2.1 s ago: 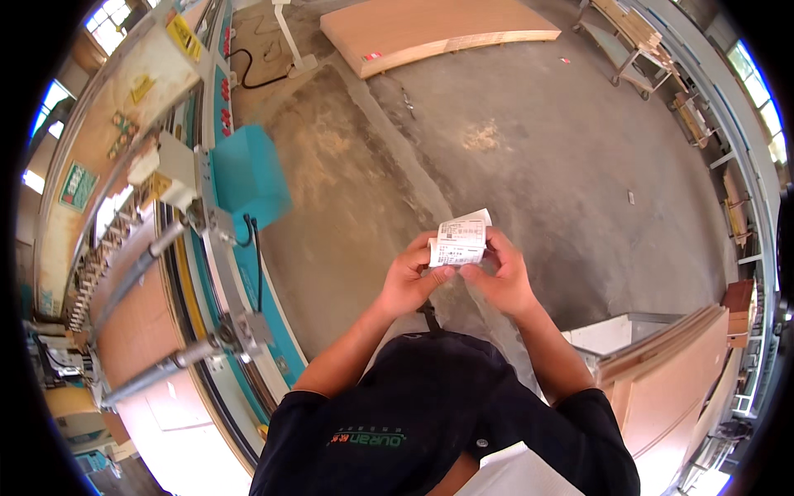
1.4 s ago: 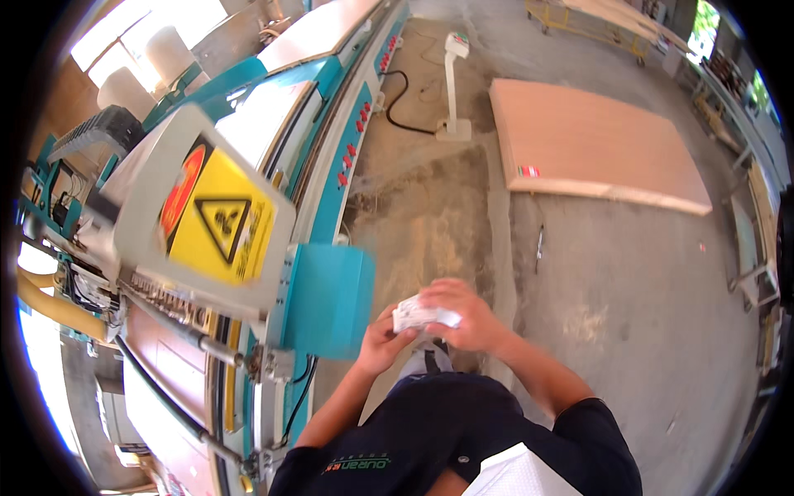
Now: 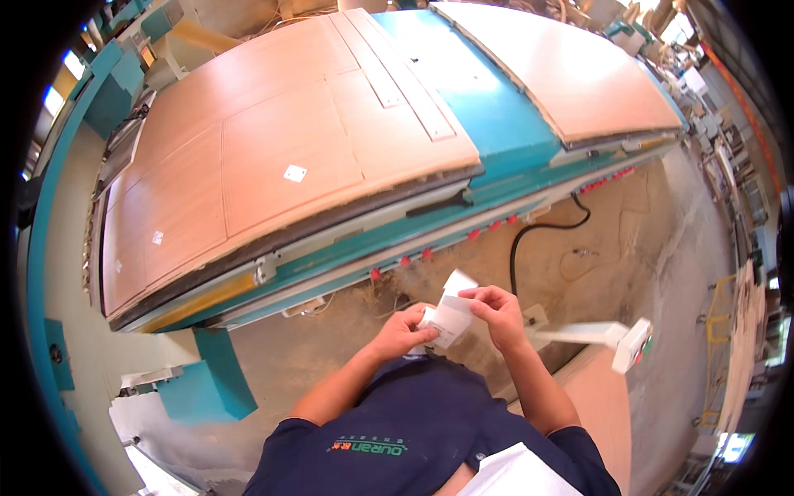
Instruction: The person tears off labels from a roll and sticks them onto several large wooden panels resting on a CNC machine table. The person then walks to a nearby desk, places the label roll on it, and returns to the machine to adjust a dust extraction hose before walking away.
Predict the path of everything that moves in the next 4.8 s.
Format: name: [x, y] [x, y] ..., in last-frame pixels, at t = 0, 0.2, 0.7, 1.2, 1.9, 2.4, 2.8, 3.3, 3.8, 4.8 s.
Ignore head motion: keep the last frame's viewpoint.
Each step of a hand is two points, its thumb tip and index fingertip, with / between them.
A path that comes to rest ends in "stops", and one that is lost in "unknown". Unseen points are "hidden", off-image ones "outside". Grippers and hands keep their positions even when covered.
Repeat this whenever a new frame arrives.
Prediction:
white label roll: [433, 325] [436, 268] [380, 244] [399, 222] [389, 199] [386, 173] [387, 176] [398, 177] [392, 197] [374, 214]
white printed label: [459, 285] [491, 208] [415, 105] [414, 81] [419, 105] stops
white printed label: hidden hidden hidden hidden hidden hidden hidden [379, 103] [373, 71] [375, 75]
left hand: [437, 334]/[441, 326] [436, 276]/[438, 272] [382, 247]/[378, 241] [402, 222]/[392, 219] [388, 199]/[386, 201] [377, 168]/[387, 178] [396, 175]/[390, 179] [408, 177]/[397, 177] [402, 195]/[393, 200] [383, 217]/[376, 215]
right hand: [473, 302]/[475, 302] [506, 208]/[507, 210] [422, 101]/[423, 105] [418, 79]/[420, 78] [427, 137]/[425, 118] [404, 168]/[391, 156] [401, 162]/[396, 160] [385, 104]/[384, 107] [373, 94]/[372, 83] [397, 147]/[391, 140]

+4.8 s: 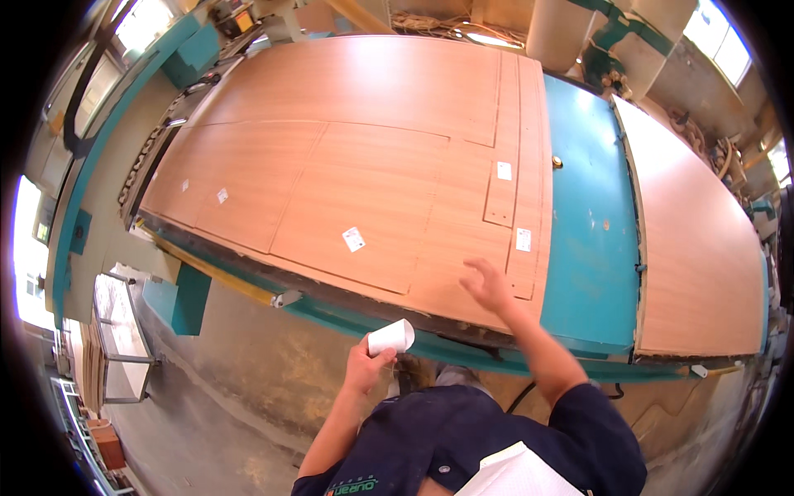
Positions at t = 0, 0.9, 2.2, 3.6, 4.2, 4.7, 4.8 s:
white label roll: [390, 339] [321, 369] [217, 464] [112, 386] [89, 319] [85, 274] [83, 264]
white backing paper strip: hidden hidden [207, 430] [112, 382] [89, 329] [89, 259] [91, 251]
left hand: [393, 350]/[391, 339] [319, 375]/[327, 361] [206, 458]/[215, 452] [108, 372]/[111, 376] [87, 310]/[89, 314] [84, 268]/[86, 268] [83, 258]/[85, 258]
right hand: [466, 280]/[469, 264] [346, 362]/[339, 355] [189, 389]/[192, 387] [105, 372]/[108, 369] [88, 311]/[89, 311] [84, 224]/[85, 225] [87, 211]/[88, 211]

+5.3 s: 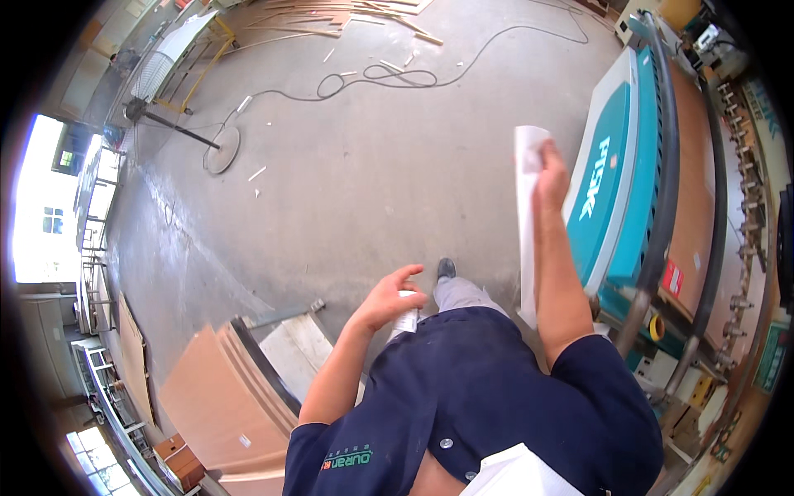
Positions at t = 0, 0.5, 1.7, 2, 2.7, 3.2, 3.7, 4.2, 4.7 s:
white label roll: [406, 315] [417, 93] outside outside outside outside outside outside outside
white backing paper strip: [526, 217] [427, 33] outside outside outside outside outside outside hidden
left hand: [421, 297]/[418, 266] [440, 74]/[437, 89] outside outside outside outside outside outside outside
right hand: [555, 138]/[542, 134] outside outside outside outside outside outside outside outside

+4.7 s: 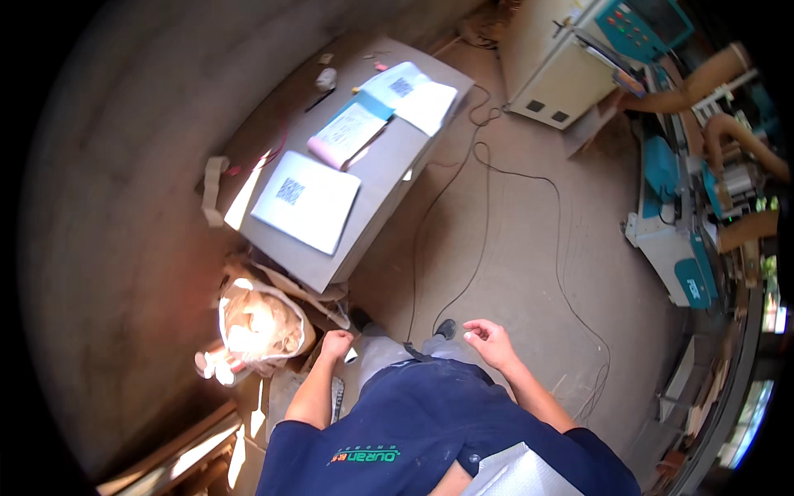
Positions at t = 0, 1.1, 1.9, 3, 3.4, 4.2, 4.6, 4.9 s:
white label roll: [350, 355] [494, 250] [525, 219] [642, 246] [653, 257] [688, 317] [706, 352] [712, 354]
left hand: [350, 339]/[352, 340] [502, 240]/[496, 240] [534, 217]/[526, 216] [645, 249]/[641, 248] [655, 261]/[651, 258] [689, 316]/[687, 316] [703, 353]/[701, 355] [710, 353]/[707, 355]
right hand: [466, 336]/[465, 327] [578, 313]/[576, 310] [615, 279]/[612, 279] [672, 311]/[669, 313] [672, 314]/[669, 315] [696, 335]/[693, 337] [707, 349]/[706, 354] [712, 354]/[712, 355]

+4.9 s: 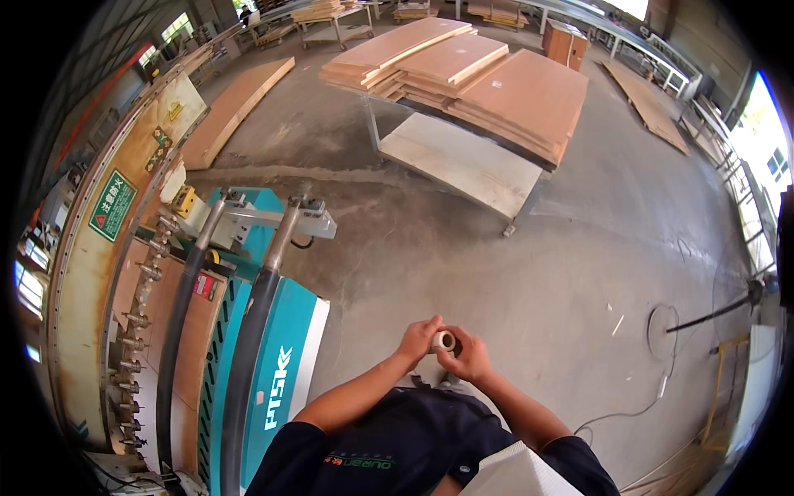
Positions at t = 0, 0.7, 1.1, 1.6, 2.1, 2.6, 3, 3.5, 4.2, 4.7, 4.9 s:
white label roll: [443, 341] [486, 148] [510, 135] [510, 143] [481, 150] [363, 196] [334, 279] [247, 273] stops
left hand: [436, 317]/[444, 330] [414, 231]/[413, 237] [354, 299]/[355, 301] [398, 234]/[397, 242] [388, 284]/[392, 290] [387, 215]/[375, 225] [348, 281]/[354, 290] [279, 285]/[270, 300] [407, 332]/[416, 339] [416, 326]/[413, 331] [442, 350]/[444, 352]
right hand: [441, 351]/[443, 331] [488, 178]/[494, 178] [509, 149]/[519, 153] [509, 160]/[522, 164] [483, 167]/[488, 163] [391, 228]/[384, 221] [421, 217]/[413, 215] [461, 194]/[459, 193] [420, 212]/[416, 212] [427, 207]/[429, 206] [435, 206]/[438, 204]

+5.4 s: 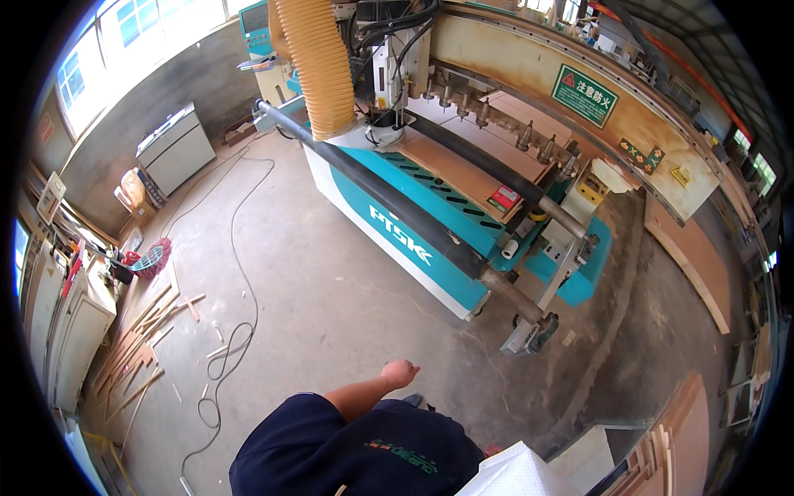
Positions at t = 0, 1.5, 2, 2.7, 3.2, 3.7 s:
left hand: [417, 368]/[408, 370] [369, 396]/[369, 393] [392, 384]/[390, 379] [391, 387]/[388, 382] [380, 388]/[377, 388] [380, 391]/[378, 390]
right hand: [489, 448]/[487, 450] [485, 465]/[485, 468] [489, 447]/[488, 448] [489, 451]/[488, 452] [482, 459]/[483, 456] [478, 460]/[477, 459]

